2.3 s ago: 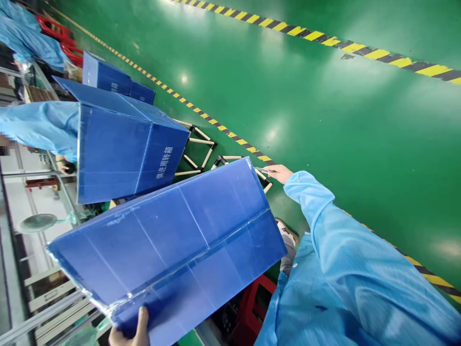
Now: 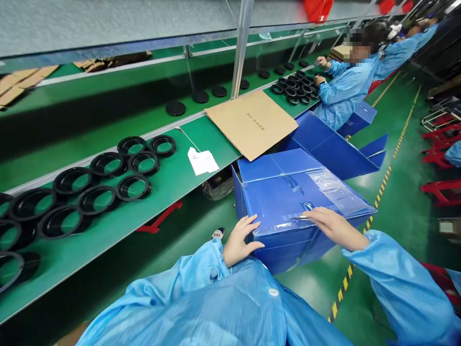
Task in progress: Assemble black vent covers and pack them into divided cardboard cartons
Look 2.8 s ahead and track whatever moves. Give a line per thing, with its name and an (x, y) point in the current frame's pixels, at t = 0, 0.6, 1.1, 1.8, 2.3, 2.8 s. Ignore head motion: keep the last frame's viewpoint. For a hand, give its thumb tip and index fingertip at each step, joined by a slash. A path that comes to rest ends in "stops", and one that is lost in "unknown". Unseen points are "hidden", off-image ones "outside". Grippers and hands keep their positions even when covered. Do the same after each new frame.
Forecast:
blue corrugated plastic box: (295, 207) (289, 196) (286, 202) (293, 202) (279, 204) (295, 192)
silver utility knife: (299, 216) (284, 212) (332, 203) (399, 196) (278, 169) hidden
left hand: (261, 245)/(259, 224) (263, 248)/(262, 229) (261, 244)/(262, 228) (260, 243)/(261, 226) (262, 249)/(265, 231) (253, 238)/(262, 225)
right hand: (312, 219)/(300, 216) (280, 222)/(275, 228) (327, 212)/(319, 218) (387, 204)/(383, 211) (274, 165)/(274, 167) (212, 154)/(212, 148)

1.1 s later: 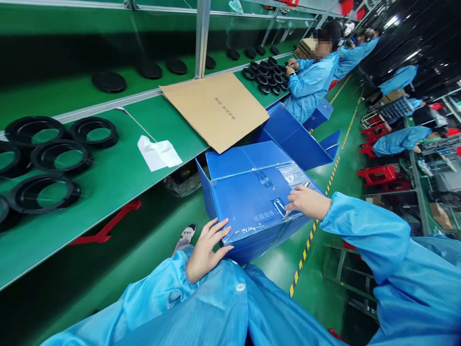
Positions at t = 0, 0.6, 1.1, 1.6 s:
blue corrugated plastic box: (256, 200) (262, 200) (248, 203) (264, 189)
silver utility knife: (297, 198) (348, 188) (248, 166) hidden
left hand: (230, 247)/(231, 230) (229, 246)/(230, 228) (231, 253)/(234, 233) (221, 240)/(231, 226)
right hand: (293, 207)/(285, 212) (339, 195)/(335, 201) (243, 161)/(244, 163) (169, 148)/(170, 140)

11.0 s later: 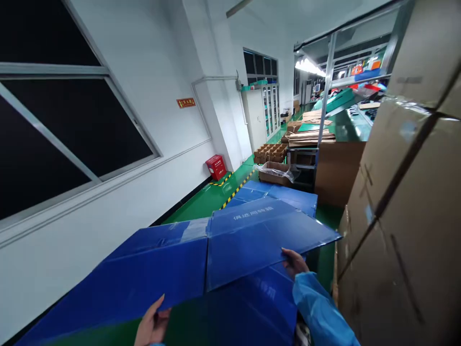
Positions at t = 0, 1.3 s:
blue corrugated plastic box: (207, 255) (273, 203)
left hand: (169, 306)/(166, 300) (260, 220)/(260, 220)
right hand: (280, 249)/(284, 249) (310, 246)/(311, 252)

